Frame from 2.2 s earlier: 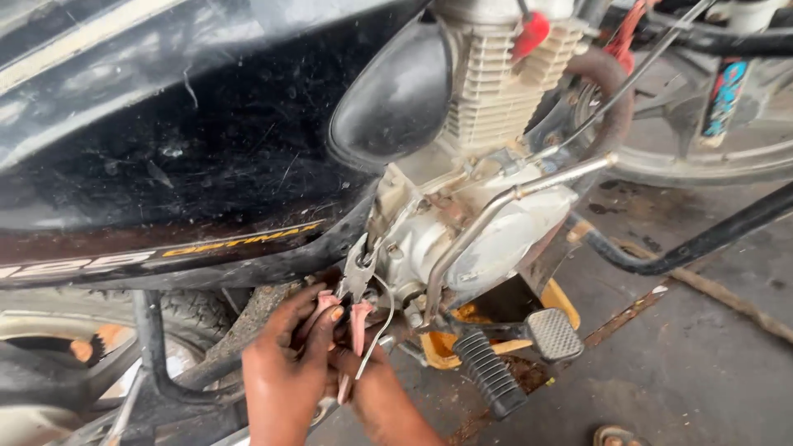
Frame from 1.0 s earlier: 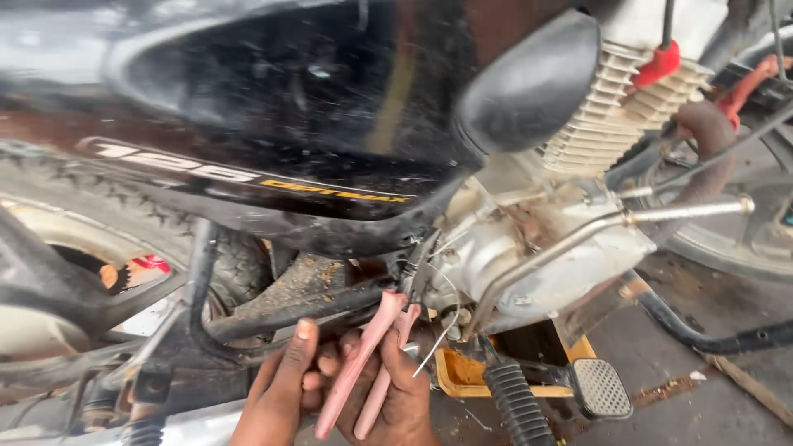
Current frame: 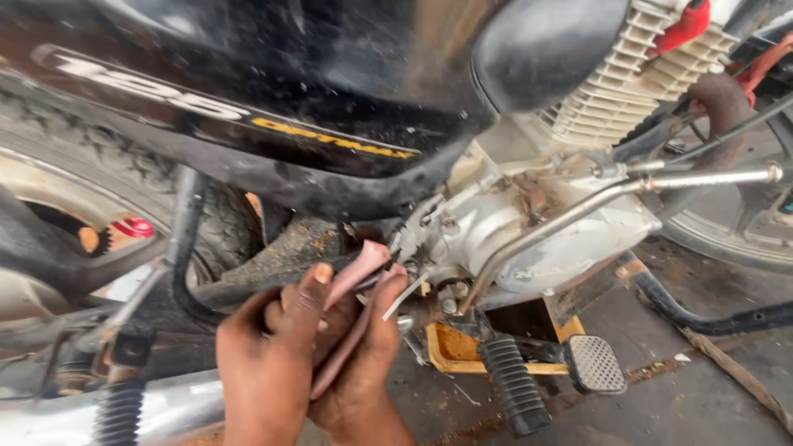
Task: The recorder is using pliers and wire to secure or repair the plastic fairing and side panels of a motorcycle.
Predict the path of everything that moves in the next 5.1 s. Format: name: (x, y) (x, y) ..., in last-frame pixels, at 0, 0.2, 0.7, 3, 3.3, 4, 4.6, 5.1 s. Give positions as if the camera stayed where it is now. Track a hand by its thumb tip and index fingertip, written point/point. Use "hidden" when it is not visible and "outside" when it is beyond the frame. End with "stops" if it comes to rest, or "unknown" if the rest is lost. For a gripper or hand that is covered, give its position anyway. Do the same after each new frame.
pink-handled pliers: (384, 264) (387, 264) (389, 272) (374, 349) (401, 382) (408, 374) (447, 358) (421, 367)
left hand: (320, 282)/(321, 308) (311, 276)/(307, 308) (324, 279)/(334, 314) (300, 348)/(306, 313) (293, 244)/(296, 261) (278, 230)/(257, 237) (385, 269)/(178, 245) (393, 245)/(258, 222)
right hand: (412, 281)/(328, 312) (393, 282)/(311, 304) (358, 301)/(334, 299) (371, 364)/(356, 359) (303, 420)/(303, 395) (412, 419)/(395, 387) (445, 384)/(439, 374) (423, 390)/(430, 397)

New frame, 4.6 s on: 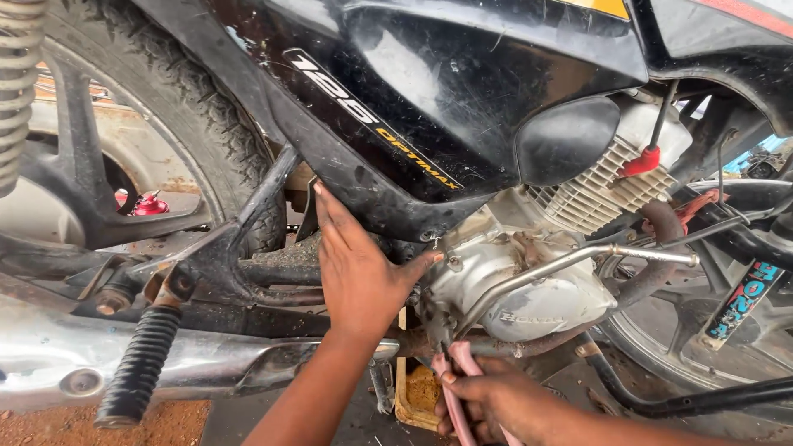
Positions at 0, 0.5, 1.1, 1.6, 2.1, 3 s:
pink-handled pliers: (451, 357) (425, 363) (433, 360) (433, 358) (444, 354) (477, 235)
left hand: (440, 254)/(314, 187) (441, 244)/(365, 192) (440, 236)/(380, 192) (433, 228)/(383, 185) (433, 227)/(378, 189) (363, 218)/(336, 202)
right hand: (448, 375)/(439, 372) (425, 380)/(427, 392) (447, 366)/(422, 379) (443, 370)/(424, 375) (455, 357)/(445, 374) (542, 253)/(547, 220)

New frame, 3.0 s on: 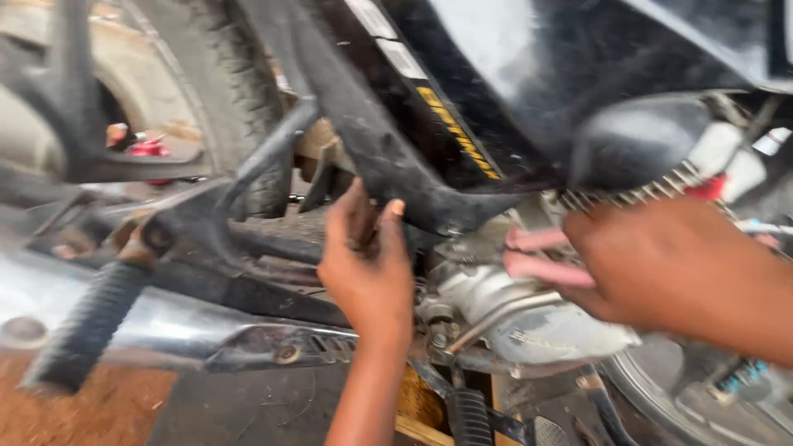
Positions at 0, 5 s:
left hand: (397, 212)/(368, 188) (414, 207)/(398, 192)

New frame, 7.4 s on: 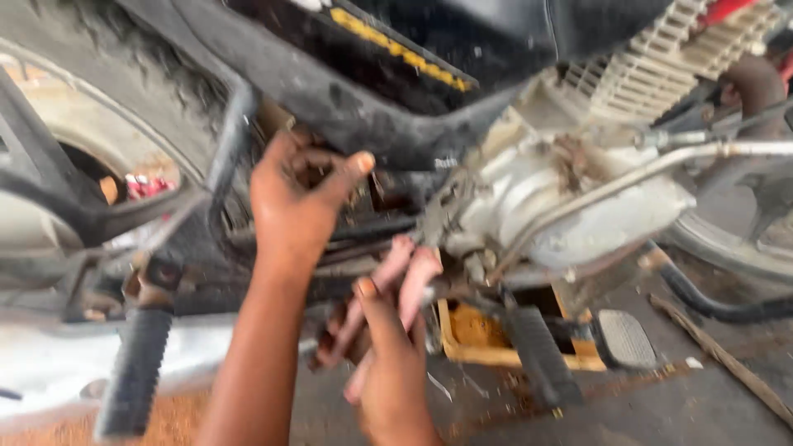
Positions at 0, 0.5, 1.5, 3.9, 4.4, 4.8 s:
pink-handled pliers: (415, 254) (396, 279) (420, 279) hidden (456, 263) (462, 272)
left hand: (364, 165)/(330, 153) (358, 192)/(324, 170) (355, 190)/(314, 183) (392, 194)/(344, 174) (390, 190)/(333, 175) (393, 201)/(340, 173)
right hand: (366, 297)/(360, 296) (364, 316)/(393, 284) (366, 296)/(390, 278) unknown

